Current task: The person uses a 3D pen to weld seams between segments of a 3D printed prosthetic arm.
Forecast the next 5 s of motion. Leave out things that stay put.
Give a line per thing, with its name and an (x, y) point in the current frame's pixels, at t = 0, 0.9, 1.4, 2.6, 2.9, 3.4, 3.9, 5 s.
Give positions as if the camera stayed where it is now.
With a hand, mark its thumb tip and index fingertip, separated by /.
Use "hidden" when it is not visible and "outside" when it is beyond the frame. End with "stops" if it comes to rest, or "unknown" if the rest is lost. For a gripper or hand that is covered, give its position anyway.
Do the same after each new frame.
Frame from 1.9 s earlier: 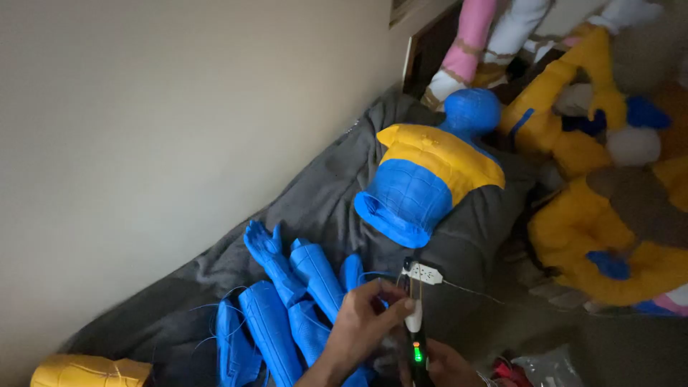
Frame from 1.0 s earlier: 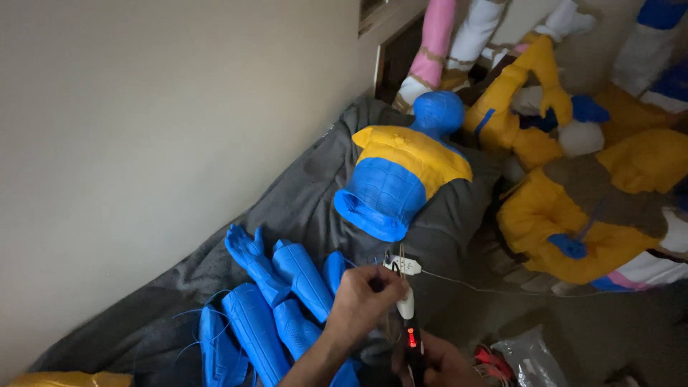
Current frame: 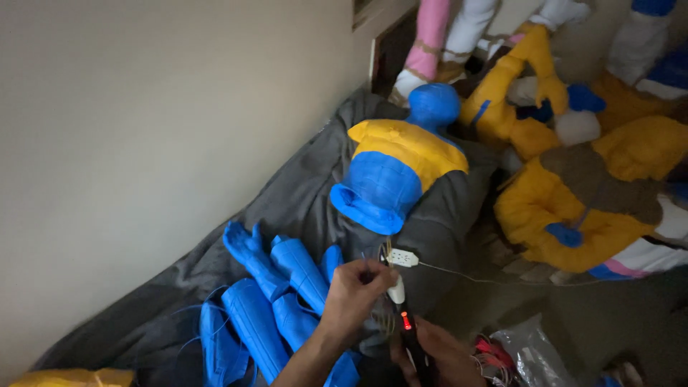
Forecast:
black and white 3D pen: (406, 322) (421, 330) (425, 358) outside outside outside outside outside
yellow filament coil: (388, 256) (397, 266) (384, 310) (352, 374) (340, 370) (336, 364) (336, 363) (337, 374)
left hand: (394, 274)/(393, 279) (403, 285)/(405, 288) (391, 320)/(391, 319) outside outside outside outside outside
right hand: (428, 325)/(392, 325) (441, 335)/(402, 331) (435, 348)/(408, 366) outside outside (413, 383)/outside (409, 381)/outside outside

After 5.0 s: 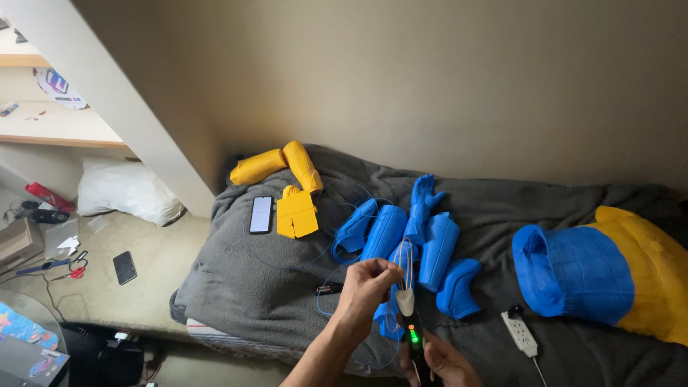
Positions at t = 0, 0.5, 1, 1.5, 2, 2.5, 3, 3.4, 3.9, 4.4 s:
yellow filament coil: (404, 267) (402, 268) (401, 271) (409, 272) (407, 273) (407, 273) (405, 276) (404, 277) (407, 271) (430, 274)
blue filament strand: (319, 297) (318, 300) (314, 301) (315, 291) (315, 293) (312, 291) (314, 296) (313, 286) (322, 289) (337, 272)
left hand: (400, 269)/(398, 274) (397, 268)/(396, 273) (396, 270)/(394, 277) (410, 287)/(405, 292) (406, 286)/(400, 291) (403, 283)/(399, 289) (404, 283)/(398, 289) (405, 283)/(400, 291) (411, 277)/(405, 287) (436, 283)/(430, 290)
right hand: (434, 344)/(403, 323) (432, 343)/(403, 328) (427, 350)/(401, 328) (427, 349)/(408, 329) (424, 348)/(401, 333) (425, 348)/(406, 326) (425, 362)/(411, 327) (424, 346)/(402, 329) (424, 355)/(406, 324) (444, 347)/(422, 322)

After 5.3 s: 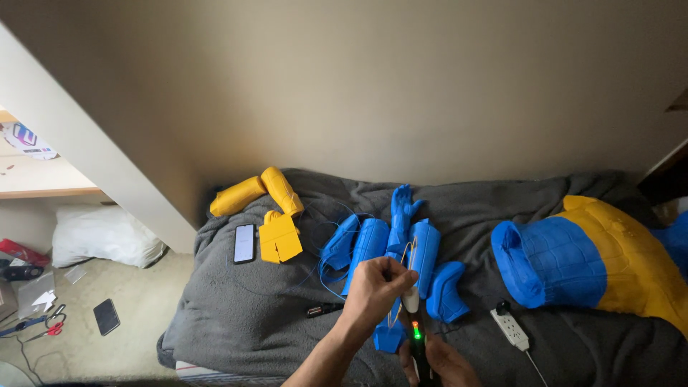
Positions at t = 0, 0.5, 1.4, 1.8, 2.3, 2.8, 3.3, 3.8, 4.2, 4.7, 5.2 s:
yellow filament coil: (407, 271) (408, 269) (400, 262) (403, 262) (402, 261) (403, 260) (404, 258) (405, 259) stops
blue filament strand: (321, 274) (324, 272) (320, 273) (321, 271) (320, 267) (321, 265) (320, 263) (320, 263) (321, 262) (322, 260) (323, 256)
left hand: (414, 276)/(409, 281) (414, 273)/(406, 279) (404, 269)/(400, 276) (402, 264)/(398, 271) (404, 262)/(398, 269) (405, 258)/(399, 265) (407, 256)/(398, 265) (408, 255)/(399, 264) (408, 255)/(400, 263) (411, 252)/(402, 259) (413, 249)/(404, 256)

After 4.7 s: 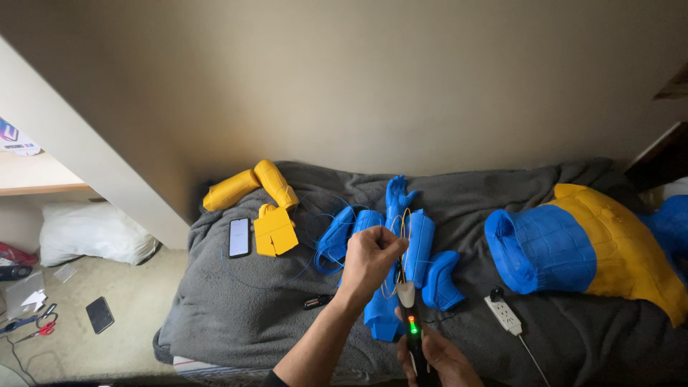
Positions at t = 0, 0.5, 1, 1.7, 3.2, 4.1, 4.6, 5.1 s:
black and white 3D pen: (413, 328) (415, 328) (416, 328) (416, 327) (416, 329) (461, 320) (494, 307) (483, 302)
yellow filament coil: (401, 249) (403, 247) (404, 247) (403, 245) (401, 240) (254, 190) (283, 226) (277, 243)
blue filament strand: (316, 252) (316, 248) (317, 248) (315, 246) (316, 246) (295, 282) (280, 295) (264, 310)
left hand: (405, 242)/(396, 250) (407, 239)/(398, 247) (408, 236)/(398, 245) (409, 231)/(398, 241) (401, 225)/(396, 232) (224, 210)/(230, 215) (193, 241)/(194, 243) (124, 279)/(128, 268)
right hand: (427, 338)/(402, 314) (429, 338)/(403, 315) (430, 340)/(403, 315) (430, 337)/(405, 314) (434, 339)/(407, 318) (477, 325)/(447, 297) (512, 317)/(479, 288) (503, 310)/(470, 284)

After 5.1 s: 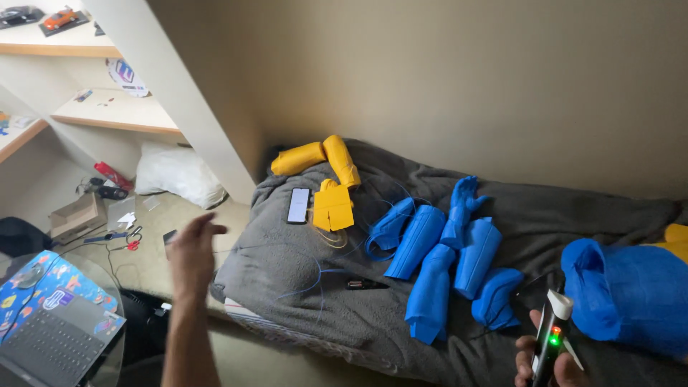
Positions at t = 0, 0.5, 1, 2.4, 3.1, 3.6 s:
black and white 3D pen: (549, 340) (504, 331) (508, 339) (531, 299) (486, 246) (510, 240)
blue filament strand: (317, 282) (310, 296) (418, 369) (482, 331) (459, 235) (463, 222)
left hand: (209, 223)/(213, 214) (266, 284)/(279, 271) (358, 294)/(365, 295) (479, 322)/(479, 296) (438, 234)/(444, 230) (444, 227)/(455, 222)
right hand: (574, 356)/(537, 316) (525, 343)/(498, 303) (527, 348)/(494, 312) (552, 306)/(514, 277) (499, 249)/(484, 224) (527, 241)/(509, 217)

